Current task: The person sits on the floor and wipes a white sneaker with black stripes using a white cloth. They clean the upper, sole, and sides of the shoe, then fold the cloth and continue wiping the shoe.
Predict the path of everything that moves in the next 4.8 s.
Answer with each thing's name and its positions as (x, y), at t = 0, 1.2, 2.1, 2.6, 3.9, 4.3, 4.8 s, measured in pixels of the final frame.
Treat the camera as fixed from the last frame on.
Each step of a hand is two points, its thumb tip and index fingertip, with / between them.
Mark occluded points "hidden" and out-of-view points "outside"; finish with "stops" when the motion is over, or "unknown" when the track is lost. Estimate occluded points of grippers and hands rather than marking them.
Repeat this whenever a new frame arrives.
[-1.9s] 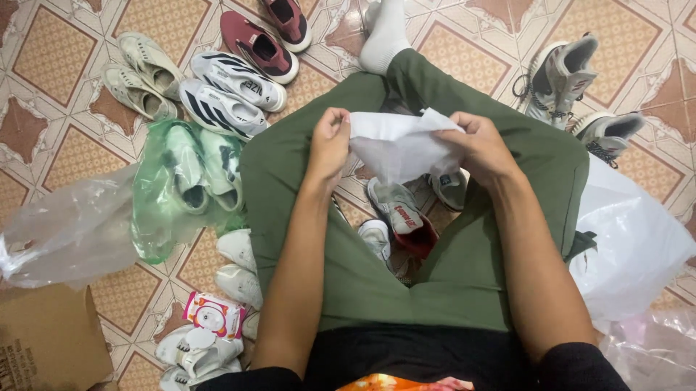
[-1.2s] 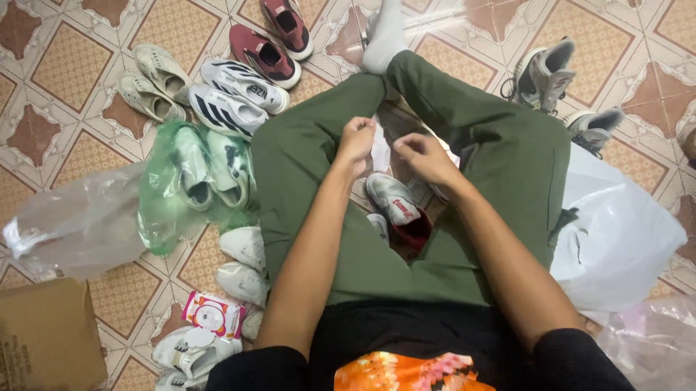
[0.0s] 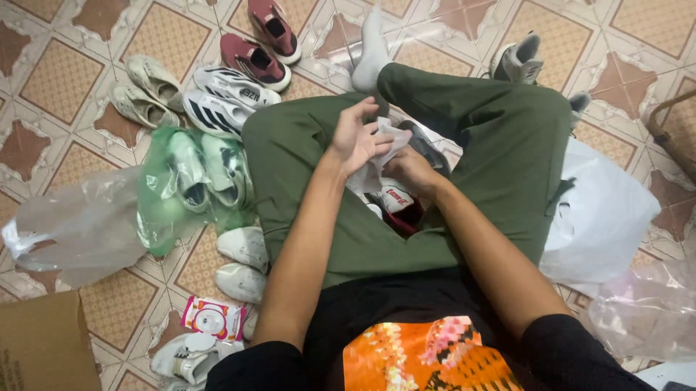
white cloth: (378, 155) (373, 92) (372, 107) (383, 116) (366, 172) (372, 169) (374, 180)
left hand: (375, 107)/(371, 95) (375, 107)/(355, 87) (346, 99)/(344, 111) (367, 105)/(371, 110) (371, 110)/(368, 115) (398, 112)/(388, 106) (437, 101)/(422, 84)
right hand: (386, 171)/(374, 162) (407, 75)/(366, 79) (397, 100)/(379, 113) (433, 97)/(399, 101) (383, 145)/(370, 137) (393, 145)/(384, 126) (405, 130)/(382, 122)

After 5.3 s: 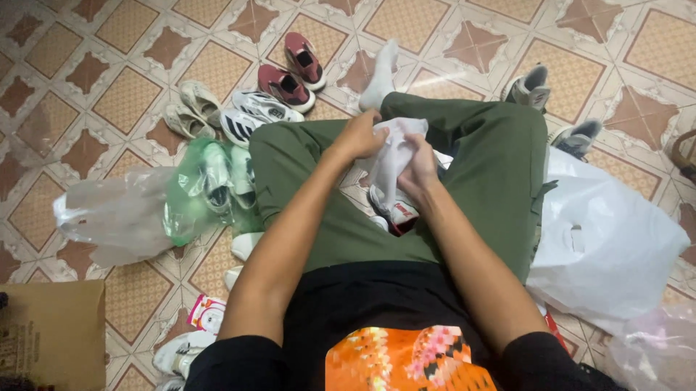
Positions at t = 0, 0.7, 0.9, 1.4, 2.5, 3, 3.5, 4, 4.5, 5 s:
white cloth: (391, 155) (379, 155) (389, 154) (403, 133) (385, 120) (376, 134) (381, 148) (374, 152) (375, 160) (383, 149)
left hand: (386, 130)/(380, 119) (377, 113)/(379, 105) (381, 111)/(380, 102) (404, 145)/(404, 140) (397, 158)/(409, 151) (392, 161)/(398, 152) (369, 136)/(364, 119) (360, 121)/(359, 119) (366, 116)/(365, 116) (369, 131)/(364, 125)
right hand: (399, 132)/(394, 131) (406, 128)/(389, 126) (411, 126)/(386, 123) (416, 125)/(394, 124) (417, 128)/(394, 123) (409, 120)/(377, 120) (393, 126)/(386, 125) (397, 120)/(387, 124) (395, 133)/(388, 130) (396, 134)/(392, 152)

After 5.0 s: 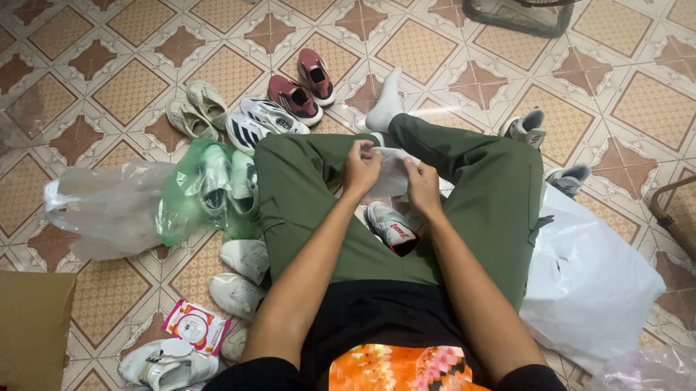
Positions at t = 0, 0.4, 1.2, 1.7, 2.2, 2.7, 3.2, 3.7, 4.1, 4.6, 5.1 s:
white cloth: (390, 172) (394, 175) (402, 183) (394, 168) (392, 170) (391, 172) (388, 174) (390, 175) (384, 186) (382, 188) (380, 191)
left hand: (379, 153)/(373, 146) (390, 186)/(385, 159) (389, 186)/(394, 181) (398, 194)/(399, 188) (387, 178)/(382, 158) (377, 168)/(377, 160) (376, 166)/(382, 162) (385, 174)/(382, 149) (374, 175)/(382, 161) (375, 170)/(376, 167) (385, 178)/(382, 161)
right hand: (406, 158)/(400, 175) (401, 161)/(399, 180) (407, 164)/(406, 179) (397, 168)/(397, 168) (392, 165)/(390, 170) (402, 159)/(397, 167) (393, 158)/(384, 164) (394, 153)/(387, 159) (378, 165)/(380, 167) (372, 162)/(380, 168) (372, 158)/(376, 169)

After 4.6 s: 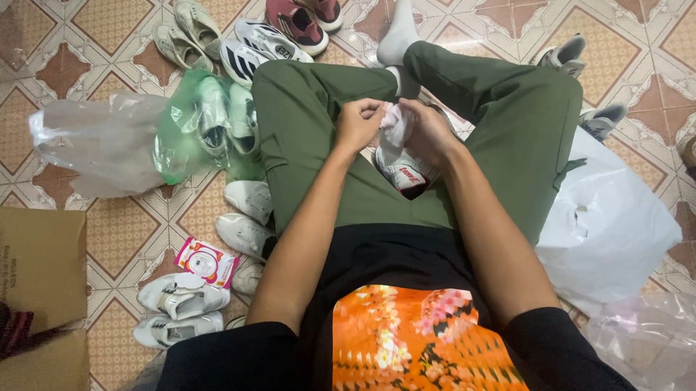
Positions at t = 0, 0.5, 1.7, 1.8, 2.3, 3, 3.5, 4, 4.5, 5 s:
white cloth: (395, 126) (393, 129) (396, 136) (391, 136) (391, 134) (395, 119) (419, 101) (422, 86) (427, 73) (423, 76)
left hand: (388, 106)/(389, 102) (398, 115)/(396, 94) (387, 122)/(400, 92) (386, 121)/(401, 97) (390, 120)/(406, 90) (396, 104)/(383, 97) (408, 102)/(400, 93) (408, 94)/(403, 71) (412, 82)/(420, 86) (418, 92)/(422, 79)
right hand: (385, 93)/(394, 103) (386, 88)/(389, 104) (389, 123)/(376, 123) (389, 118)/(372, 118) (395, 99)/(388, 114) (399, 102)/(392, 107) (410, 92)/(399, 98) (410, 71)/(408, 88) (422, 68)/(396, 68) (435, 77)/(411, 68)

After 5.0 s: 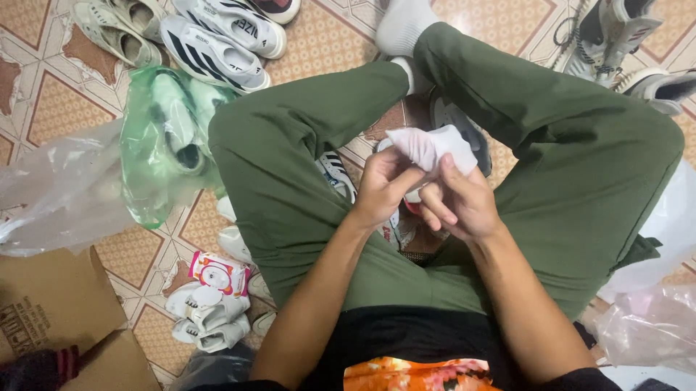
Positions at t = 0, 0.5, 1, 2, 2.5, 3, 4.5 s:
white cloth: (433, 149) (423, 178) (428, 160) (447, 170) (650, 167) (667, 168) (514, 255)
white sneaker with black stripes and dark sole: (462, 128) (462, 128) (462, 128) (462, 128) (462, 128) (463, 135) (423, 208)
left hand: (427, 166)/(432, 151) (427, 154)/(451, 143) (448, 181)/(452, 148) (439, 201)/(430, 167) (469, 164)/(465, 167) (461, 158)/(439, 146) (380, 222)/(390, 206)
right hand: (449, 159)/(416, 138) (435, 172)/(411, 176) (440, 183)/(401, 180) (464, 151)/(417, 161) (663, 160)/(589, 140) (683, 157)/(606, 134) (520, 251)/(517, 201)

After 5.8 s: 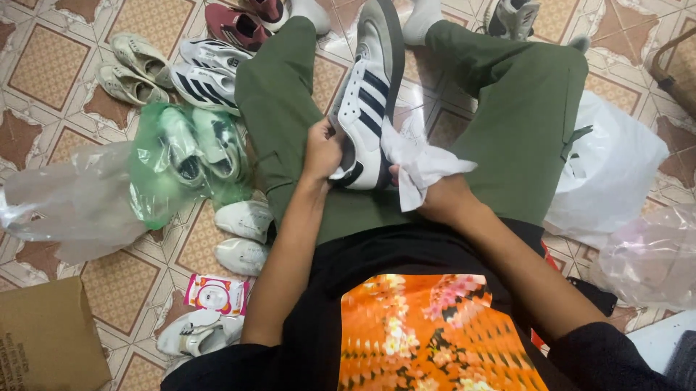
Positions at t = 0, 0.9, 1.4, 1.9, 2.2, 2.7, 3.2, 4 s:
white cloth: (419, 161) (425, 120) (416, 169) (414, 178) (413, 169) (442, 153) (450, 133) (485, 102)
white sneaker with black stripes and dark sole: (369, 98) (361, 104) (355, 99) (342, 94) (330, 96) (380, 116) (385, 120) (385, 119)
left hand: (351, 120)/(356, 118) (344, 132)/(357, 128) (341, 125)/(357, 122) (346, 118)/(363, 115) (360, 121)/(380, 118) (407, 110)/(435, 107) (384, 118)/(425, 117) (387, 135)/(424, 131)
right hand: (400, 183)/(399, 158) (400, 140)/(408, 125) (393, 182)/(397, 167) (396, 190)/(394, 167) (389, 177)/(392, 163) (413, 154)/(411, 157) (435, 122)/(421, 152) (483, 89)/(462, 99)

